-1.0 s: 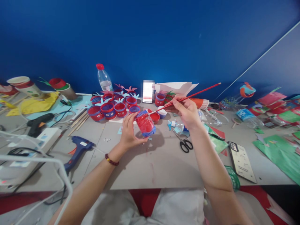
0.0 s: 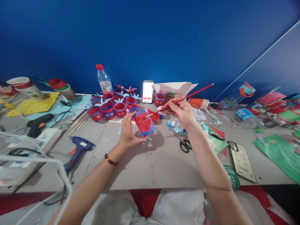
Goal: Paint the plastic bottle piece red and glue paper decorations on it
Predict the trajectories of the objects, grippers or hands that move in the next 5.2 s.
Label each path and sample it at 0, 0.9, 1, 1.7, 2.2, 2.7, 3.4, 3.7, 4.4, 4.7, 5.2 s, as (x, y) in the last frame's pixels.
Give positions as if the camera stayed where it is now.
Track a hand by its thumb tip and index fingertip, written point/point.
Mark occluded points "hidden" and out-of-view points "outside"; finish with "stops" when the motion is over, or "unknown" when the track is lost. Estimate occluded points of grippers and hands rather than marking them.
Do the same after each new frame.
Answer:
red and blue painted plastic bottle piece: (144, 123) (144, 123) (143, 122) (144, 122) (147, 123) (144, 121) (140, 118) stops
long red paintbrush: (180, 101) (182, 100) (185, 98) (163, 112) (164, 122) (180, 109) (175, 107) (174, 107) stops
left hand: (148, 135)/(136, 113) (148, 135)/(134, 113) (147, 134)/(133, 112) (142, 133)/(136, 112) (147, 139)/(137, 110) (147, 134)/(132, 109) (145, 129)/(128, 110) (145, 130)/(129, 110) stops
right hand: (169, 102)/(168, 104) (171, 101)/(171, 103) (172, 101)/(172, 103) (151, 136)/(151, 106) (151, 138)/(148, 107) (160, 114)/(158, 107) (164, 108)/(162, 111) (163, 109)/(161, 111) (160, 110)/(157, 112) (160, 111)/(156, 113) (160, 111)/(157, 115)

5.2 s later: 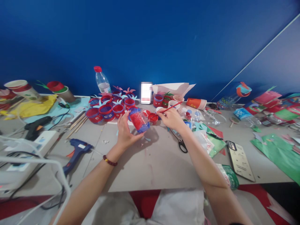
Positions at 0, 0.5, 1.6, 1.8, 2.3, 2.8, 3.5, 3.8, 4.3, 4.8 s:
long red paintbrush: (170, 108) (174, 105) (174, 106) (174, 106) (171, 107) (180, 101) (176, 106) (175, 106) (180, 104) (176, 107)
left hand: (145, 131)/(129, 112) (145, 132)/(129, 112) (145, 131)/(130, 112) (145, 132)/(130, 112) (145, 131)/(131, 112) (142, 131)/(129, 111) (145, 133)/(134, 113) stops
right hand: (158, 112)/(155, 115) (163, 109)/(159, 112) (162, 111)/(160, 114) (164, 108)/(161, 112) (161, 110)/(158, 114) (166, 106)/(164, 111) (164, 107)/(160, 110) (162, 107)/(158, 111) (166, 105)/(164, 109) (162, 109)/(158, 112)

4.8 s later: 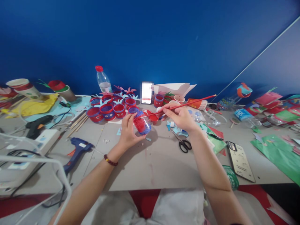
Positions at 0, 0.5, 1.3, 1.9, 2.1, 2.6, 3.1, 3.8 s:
long red paintbrush: (177, 107) (181, 105) (179, 106) (185, 104) (180, 107) (182, 104) (185, 102) (182, 103)
right hand: (163, 109)/(159, 111) (165, 106)/(164, 111) (165, 108)/(162, 112) (171, 106)/(169, 109) (164, 110)/(163, 113) (166, 108)/(165, 113) (172, 104)/(170, 108) (172, 105)/(170, 109)

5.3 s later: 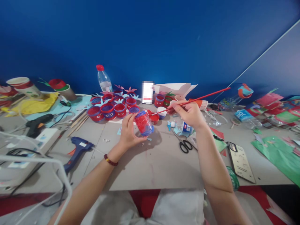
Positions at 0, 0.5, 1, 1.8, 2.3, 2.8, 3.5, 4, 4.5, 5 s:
long red paintbrush: (188, 102) (180, 106) (185, 101) (178, 105) (182, 103) (179, 105) (175, 107) (187, 101) (175, 106) (188, 100)
right hand: (172, 105)/(169, 109) (164, 110)/(161, 114) (172, 103)/(169, 107) (162, 107)/(159, 112) (166, 105)/(163, 109) (162, 107)/(159, 112) (157, 114)/(155, 118) (168, 104)/(168, 109) (157, 112)/(155, 117) (171, 101)/(170, 106)

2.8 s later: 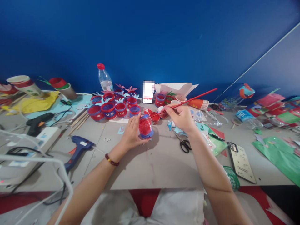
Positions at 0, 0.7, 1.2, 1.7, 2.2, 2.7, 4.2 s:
long red paintbrush: (181, 104) (177, 107) (189, 101) (177, 106) (190, 100) (181, 103) (201, 102)
right hand: (164, 107)/(161, 111) (158, 113)/(157, 118) (170, 104)/(169, 109) (158, 112)/(157, 117) (173, 101)/(171, 106) (166, 106)/(163, 111) (176, 104)/(172, 107)

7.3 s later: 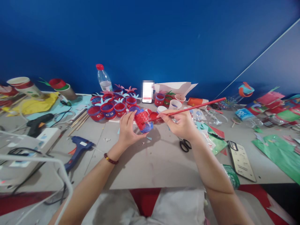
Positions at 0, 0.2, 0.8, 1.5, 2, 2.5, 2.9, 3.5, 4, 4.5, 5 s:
red and blue painted plastic bottle piece: (143, 121) (144, 121) (137, 115) (139, 118) (141, 118) (141, 118) stops
long red paintbrush: (187, 109) (192, 106) (173, 107) (170, 109) (172, 104) (177, 100) (173, 103) (171, 104) (175, 103) (172, 104) (188, 96)
left hand: (147, 131)/(137, 111) (147, 131)/(137, 111) (143, 125)/(125, 108) (145, 128)/(130, 109) (146, 129)/(131, 109) (146, 129)/(132, 110) (146, 130)/(132, 110) (146, 130)/(132, 110) stops
right hand: (161, 116)/(156, 120) (168, 109)/(164, 114) (163, 110)/(160, 112) (161, 111)/(157, 113) (163, 109)/(158, 112) (166, 106)/(161, 110) (164, 107)/(159, 111) (163, 108)/(159, 112) (164, 106)/(161, 110) (162, 108)/(158, 112) (171, 99)/(170, 105)

